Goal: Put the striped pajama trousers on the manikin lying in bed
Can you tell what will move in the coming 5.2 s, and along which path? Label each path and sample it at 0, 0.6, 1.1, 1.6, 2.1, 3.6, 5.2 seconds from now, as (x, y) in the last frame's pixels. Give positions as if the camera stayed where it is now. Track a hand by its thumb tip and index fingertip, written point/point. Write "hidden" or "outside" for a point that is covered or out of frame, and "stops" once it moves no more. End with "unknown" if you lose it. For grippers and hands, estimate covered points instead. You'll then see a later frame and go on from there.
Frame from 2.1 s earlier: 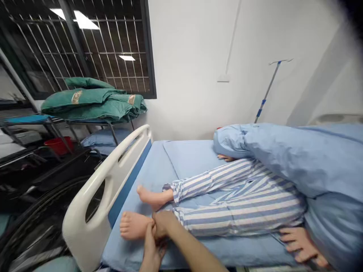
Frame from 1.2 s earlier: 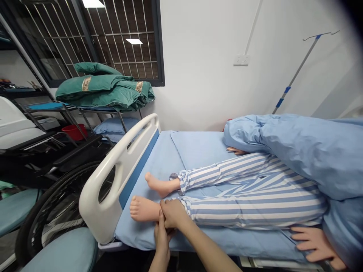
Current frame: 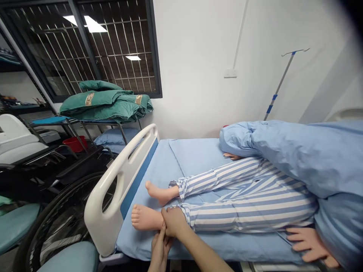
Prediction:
manikin in striped pajamas: (262, 191) (256, 190) (249, 186) (252, 189) (256, 189) (255, 191) (253, 189)
left hand: (167, 224)/(166, 222) (150, 204)/(151, 203) (153, 182)/(154, 184) (152, 180)/(154, 182) (150, 186)/(150, 186) (152, 189)/(150, 186) (153, 193)/(151, 193)
right hand: (167, 228)/(165, 216) (162, 207)/(161, 195) (168, 200)/(167, 190) (169, 198)/(167, 189) (169, 202)/(168, 193) stops

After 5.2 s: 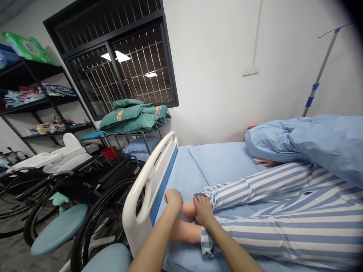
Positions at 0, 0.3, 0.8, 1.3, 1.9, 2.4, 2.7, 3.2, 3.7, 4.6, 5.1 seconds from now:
manikin in striped pajamas: (306, 206) (306, 206) (305, 204) (306, 206) (308, 206) (308, 206) (310, 207) (311, 206) (314, 206) (313, 206) (306, 205)

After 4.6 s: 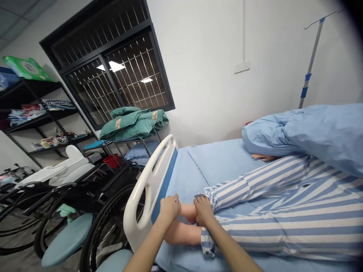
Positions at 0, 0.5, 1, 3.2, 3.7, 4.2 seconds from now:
manikin in striped pajamas: (306, 198) (299, 198) (293, 196) (291, 198) (306, 200) (306, 201)
left hand: (177, 201)/(176, 198) (177, 201)/(176, 202) (179, 198)/(176, 197) (178, 197)/(177, 197) (166, 215)/(165, 206) (171, 211)/(171, 213)
right hand: (199, 214)/(195, 204) (199, 215)/(195, 205) (198, 215)/(194, 205) (198, 216)/(195, 206) (196, 218)/(194, 205) (189, 228)/(192, 226)

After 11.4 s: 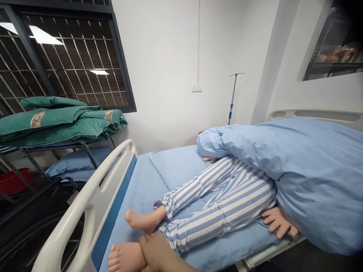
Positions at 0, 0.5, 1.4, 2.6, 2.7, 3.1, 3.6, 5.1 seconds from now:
left hand: (114, 252)/(120, 243) (138, 231)/(141, 234) (161, 219)/(159, 208) (167, 189)/(167, 195) (166, 184)/(167, 190) (172, 181)/(174, 186) (177, 174)/(179, 181) unknown
right hand: outside/(143, 247) (177, 209)/(173, 204) (175, 201)/(177, 205) (175, 181)/(175, 186) (175, 180)/(176, 186) (176, 178)/(178, 183) (181, 175)/(185, 179) (194, 167)/(198, 170)

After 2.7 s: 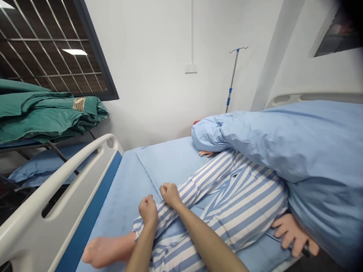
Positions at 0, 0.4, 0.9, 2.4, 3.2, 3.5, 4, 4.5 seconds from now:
left hand: (152, 195)/(154, 202) (160, 189)/(163, 195) (166, 180)/(169, 188) unknown
right hand: (165, 187)/(165, 195) (166, 184)/(168, 191) (171, 181)/(178, 185) (188, 168)/(194, 173) (194, 161)/(199, 166) (200, 160)/(204, 165) (203, 155)/(207, 161) (208, 156)/(212, 162)

